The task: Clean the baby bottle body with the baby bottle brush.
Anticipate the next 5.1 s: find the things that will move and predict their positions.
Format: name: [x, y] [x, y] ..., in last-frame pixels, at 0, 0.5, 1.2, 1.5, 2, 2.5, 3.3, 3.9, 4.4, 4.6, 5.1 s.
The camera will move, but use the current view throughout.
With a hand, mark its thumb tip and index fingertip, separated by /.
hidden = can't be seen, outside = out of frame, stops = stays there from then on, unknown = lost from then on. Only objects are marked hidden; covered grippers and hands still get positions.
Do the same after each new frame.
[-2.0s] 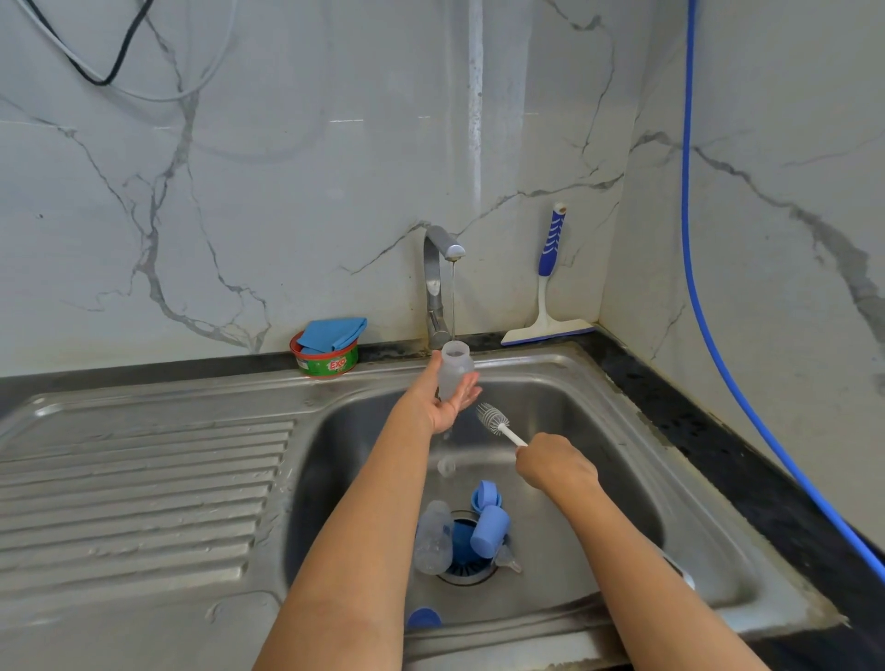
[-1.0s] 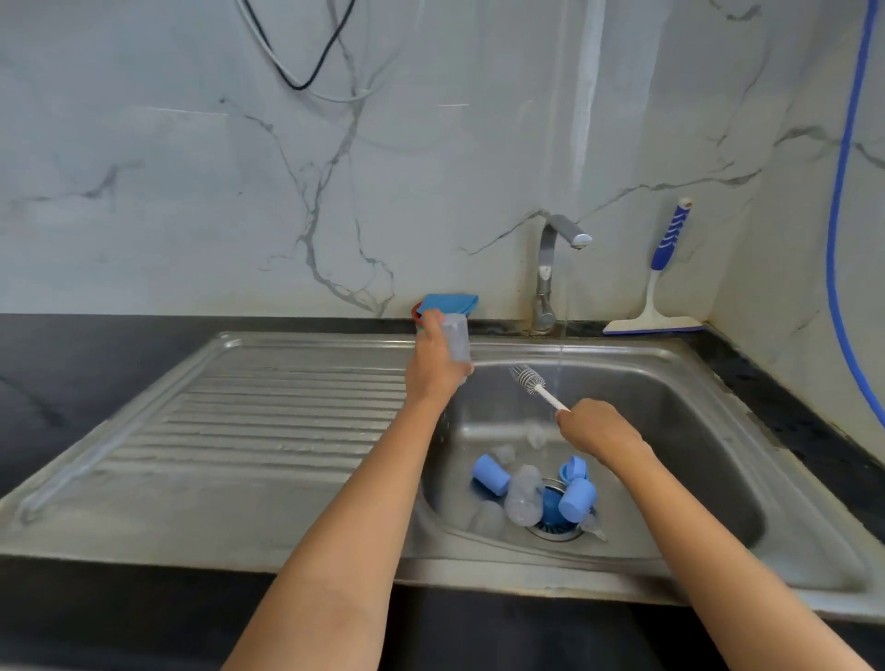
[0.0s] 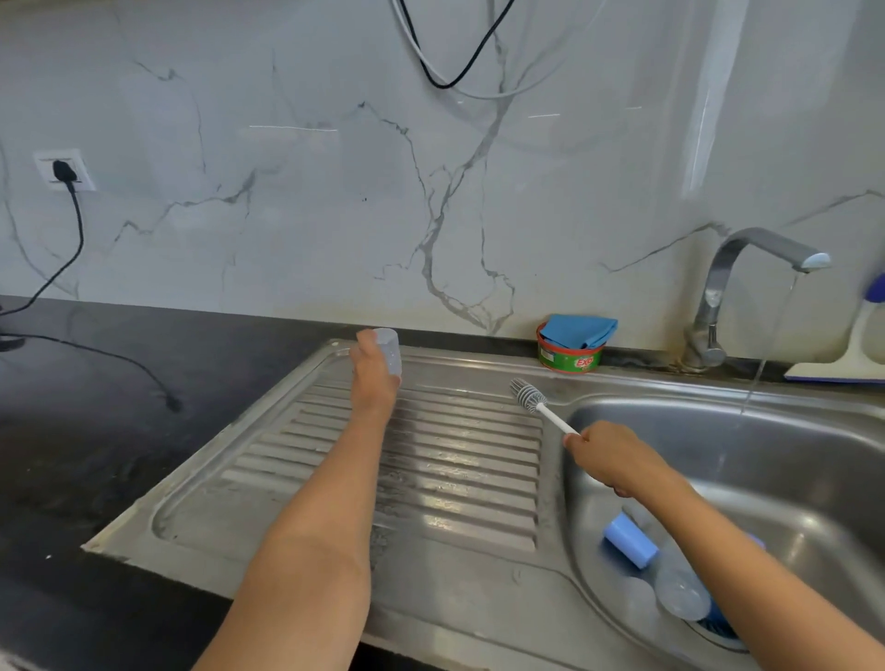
plain clear baby bottle: [387, 354] [383, 355] [378, 365] [374, 364] stops
clear baby bottle with colorful print: [680, 584] [680, 584] [680, 584] [680, 584] [680, 584] [680, 584] [682, 581] [732, 480] [726, 437] [728, 436] [711, 423]
white and grey bottle brush: [570, 432] [579, 437] [611, 443] [596, 446] [592, 449] [659, 451] [786, 495] [839, 503] [874, 500] [874, 498] [873, 492]
left hand: [391, 377]/[375, 338] [403, 384]/[371, 335] [378, 374]/[369, 334] [378, 385]/[359, 327] [395, 393]/[353, 334] [468, 344]/[419, 288] [713, 590]/[660, 544] [747, 456]/[720, 471] [715, 422]/[728, 443] [710, 428]/[742, 439] [664, 405]/[721, 430]
right hand: [571, 434]/[582, 462] [581, 440]/[597, 467] [614, 448]/[635, 477] [599, 451]/[620, 482] [593, 454]/[613, 485] [665, 459]/[682, 488] [793, 508]/[800, 526] [853, 516]/[846, 527] [884, 510]/[882, 523] outside/[882, 519] [883, 499]/[880, 518]

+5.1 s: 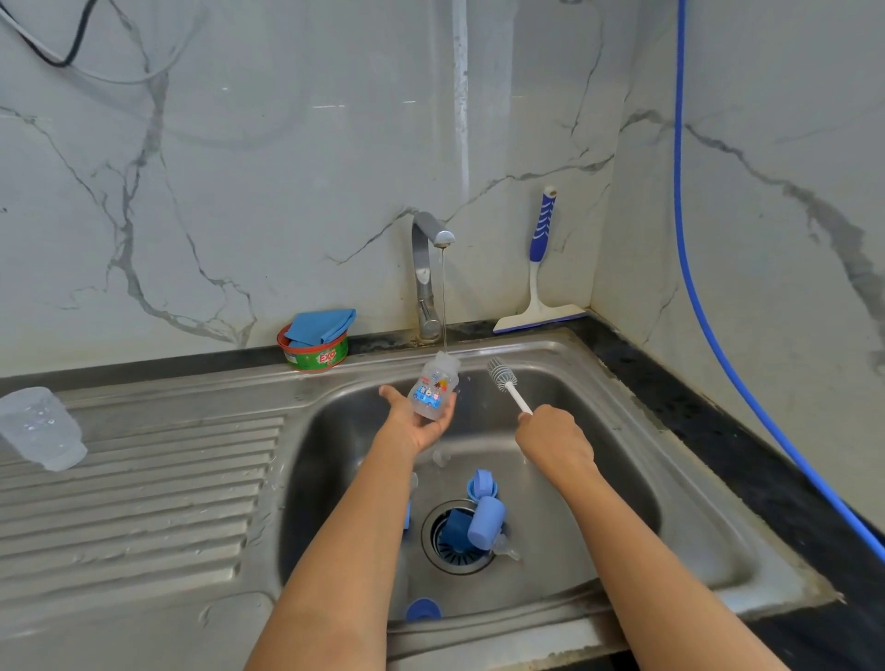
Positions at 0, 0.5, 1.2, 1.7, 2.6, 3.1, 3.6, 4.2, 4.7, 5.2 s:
clear baby bottle with colorful print: [434, 386] [437, 387] [442, 383] [445, 382] [424, 373] [427, 390] [411, 389] [401, 391] [410, 405] [402, 404]
white and grey bottle brush: [527, 411] [524, 409] [519, 401] [502, 410] [484, 424] [484, 428] [472, 427] [465, 427] [465, 422] [458, 427]
left hand: [393, 381]/[443, 390] [408, 384]/[442, 396] [423, 366]/[437, 384] [434, 354]/[436, 370] [422, 351]/[407, 343] [424, 373]/[422, 384] [402, 369]/[399, 390] [388, 385]/[399, 386] [401, 369]/[423, 383] [394, 381]/[410, 387]
right hand: [529, 415]/[535, 429] [526, 410]/[533, 424] [521, 398]/[529, 413] [505, 412]/[508, 431] [489, 429]/[491, 448] [486, 433]/[489, 450] [472, 432]/[478, 451] [464, 430]/[473, 455] [467, 430]/[475, 451] [457, 426]/[468, 448]

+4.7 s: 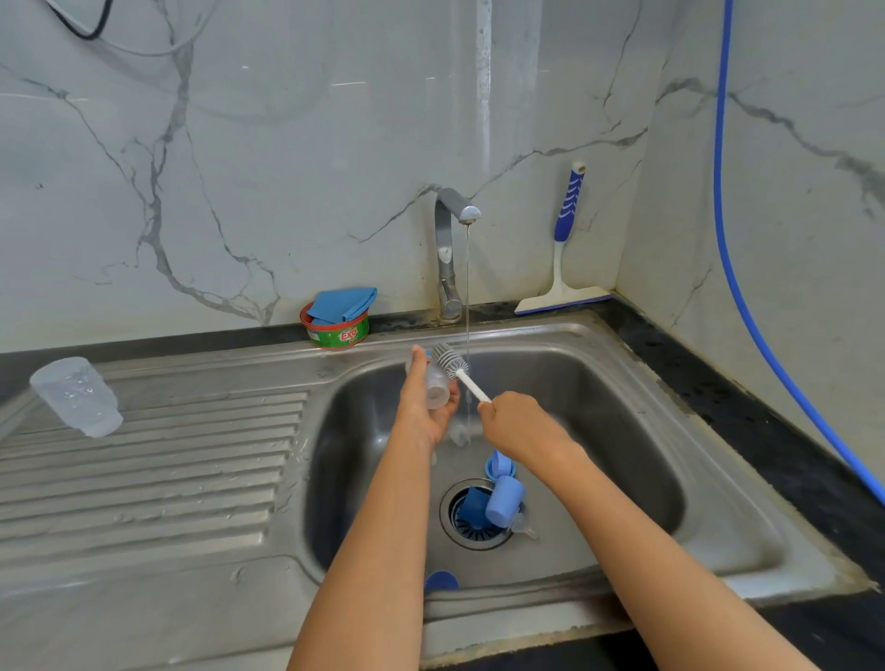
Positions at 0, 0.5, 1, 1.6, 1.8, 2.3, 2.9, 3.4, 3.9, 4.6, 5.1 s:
clear baby bottle with colorful print: [431, 383] [424, 382] [439, 385] [439, 383] [444, 382] [440, 376] [432, 377] [433, 373] [431, 371] [429, 363] [420, 358]
white and grey bottle brush: [487, 401] [480, 406] [475, 399] [479, 405] [485, 398] [484, 398] [484, 403] [486, 399] [486, 397] [485, 394] [490, 379]
left hand: [423, 347]/[445, 362] [415, 359]/[431, 366] [429, 349]/[457, 378] [425, 365]/[451, 374] [433, 350]/[451, 373] [428, 358]/[452, 374] [430, 353]/[447, 371] [417, 354]/[444, 365] [426, 345]/[446, 362] [417, 350]/[435, 364] [413, 342]/[424, 360]
right hand: [489, 410]/[496, 430] [479, 405]/[489, 427] [476, 400]/[483, 426] [479, 408]/[488, 431] [490, 404]/[488, 425] [486, 404]/[492, 425] [485, 407]/[491, 426] [485, 404]/[492, 423] [485, 399]/[491, 421] [486, 398]/[491, 420] [490, 378]/[496, 411]

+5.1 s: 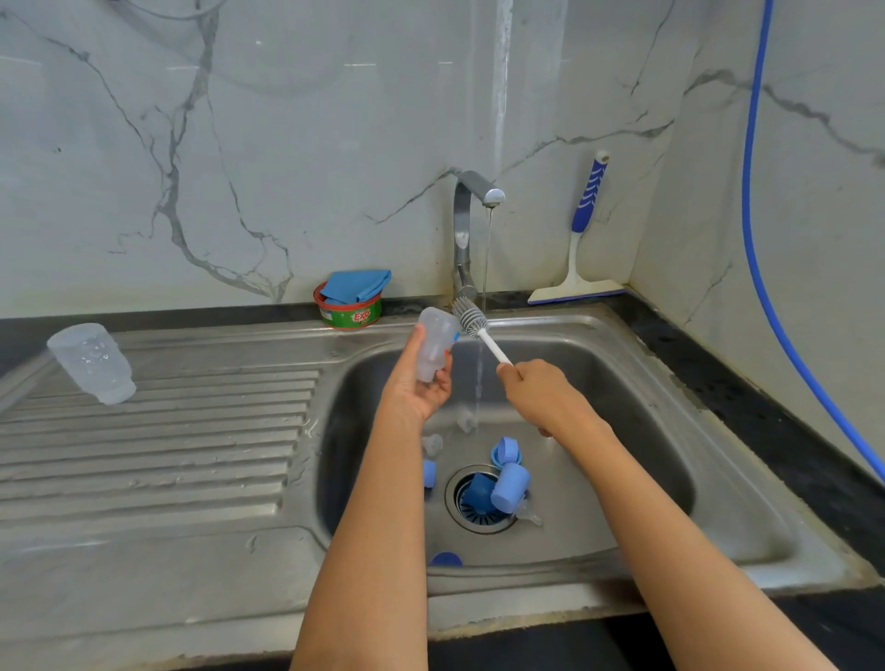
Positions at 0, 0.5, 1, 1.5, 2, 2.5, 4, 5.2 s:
clear baby bottle with colorful print: [434, 342] [428, 350] [423, 353] [427, 349] [435, 350] [453, 350] [463, 365] [456, 356]
white and grey bottle brush: [506, 364] [488, 384] [498, 390] [512, 385] [525, 369] [511, 372] [523, 378] [522, 370]
left hand: [429, 324]/[438, 344] [414, 332]/[430, 352] [414, 336]/[435, 356] [420, 330]/[425, 354] [443, 330]/[420, 343] [459, 334]/[452, 336] [487, 372]/[463, 343] [440, 332]/[463, 347]
right hand: [506, 363]/[511, 396] [486, 383]/[504, 413] [499, 390]/[516, 415] [508, 386]/[522, 413] [521, 371]/[527, 401] [509, 370]/[518, 400] [522, 378]/[531, 408] [520, 368]/[531, 397]

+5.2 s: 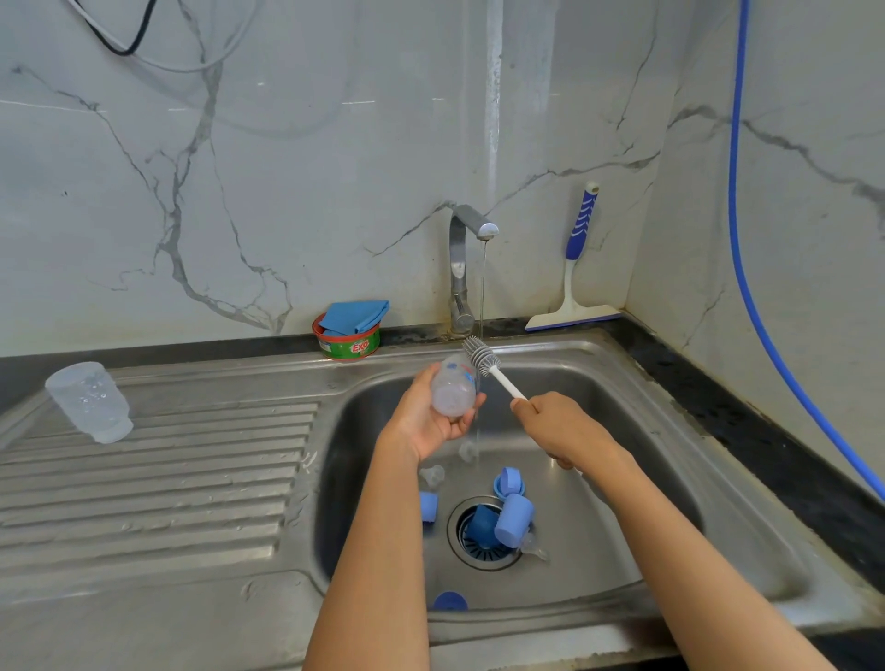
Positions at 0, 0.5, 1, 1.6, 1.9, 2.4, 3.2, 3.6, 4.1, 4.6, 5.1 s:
clear baby bottle with colorful print: [455, 386] [439, 367] [412, 382] [415, 375] [429, 375] [414, 400] [422, 389] [467, 365] [459, 366] [482, 374] [479, 366]
white and grey bottle brush: [521, 400] [518, 400] [501, 417] [503, 423] [505, 416] [488, 423] [545, 414] [560, 410] stops
left hand: [439, 362]/[462, 376] [466, 380]/[459, 366] [381, 354]/[422, 374] [446, 363]/[406, 372] [459, 366]/[415, 369] [422, 363]/[432, 388] [427, 360]/[442, 395] [479, 338]/[474, 364] [482, 347]/[464, 367] [503, 396]/[480, 359] [472, 340]/[479, 366]
right hand: [519, 398]/[531, 428] [516, 399]/[525, 431] [498, 418]/[513, 449] [501, 423]/[511, 446] [504, 417]/[511, 441] [486, 422]/[497, 446] [550, 421]/[552, 429] [564, 411]/[570, 419] [560, 411]/[565, 423] [566, 411]/[571, 422] [567, 410]/[573, 422]

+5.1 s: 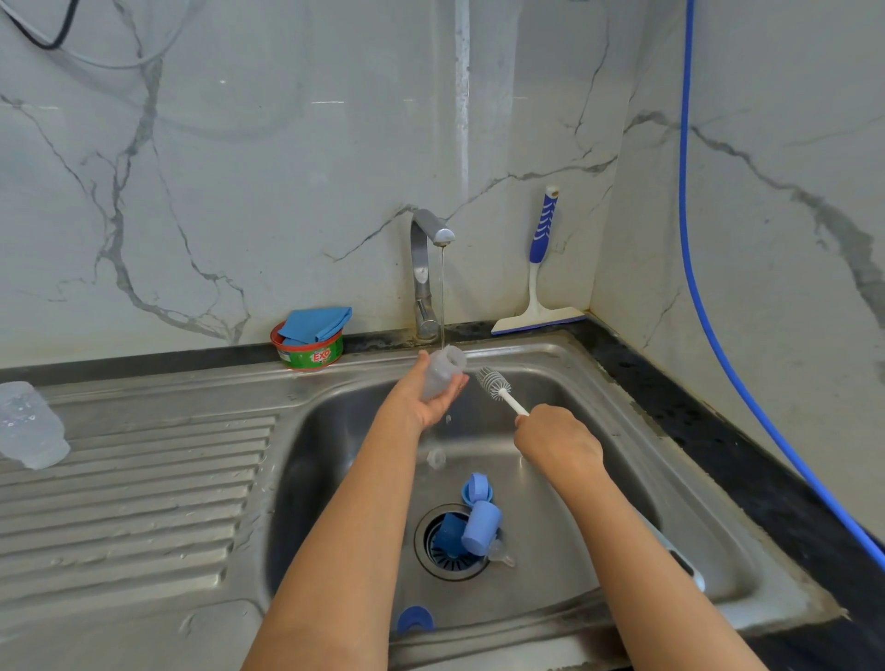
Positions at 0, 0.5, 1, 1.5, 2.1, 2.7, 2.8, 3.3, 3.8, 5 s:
clear baby bottle with colorful print: [442, 372] [432, 382] [430, 383] [412, 392] [410, 402] [403, 395] [405, 394] [421, 388] [421, 403] [400, 390]
white and grey bottle brush: [524, 414] [522, 409] [495, 407] [461, 427] [441, 444] [443, 444] [439, 448] [452, 428] [450, 443] [440, 435]
left hand: [435, 347]/[444, 372] [421, 359]/[443, 390] [424, 356]/[435, 386] [418, 367]/[404, 383] [386, 370]/[413, 385] [393, 361]/[416, 375] [396, 360]/[418, 371] [413, 374]/[421, 385] [408, 370]/[435, 401] [415, 367]/[425, 386]
right hand: [529, 415]/[535, 427] [526, 407]/[533, 421] [508, 398]/[512, 418] [462, 420]/[473, 454] [439, 442]/[456, 470] [429, 428]/[453, 452] [425, 431]/[450, 457] [452, 426]/[463, 460] [450, 446]/[463, 477] [436, 429]/[452, 458]

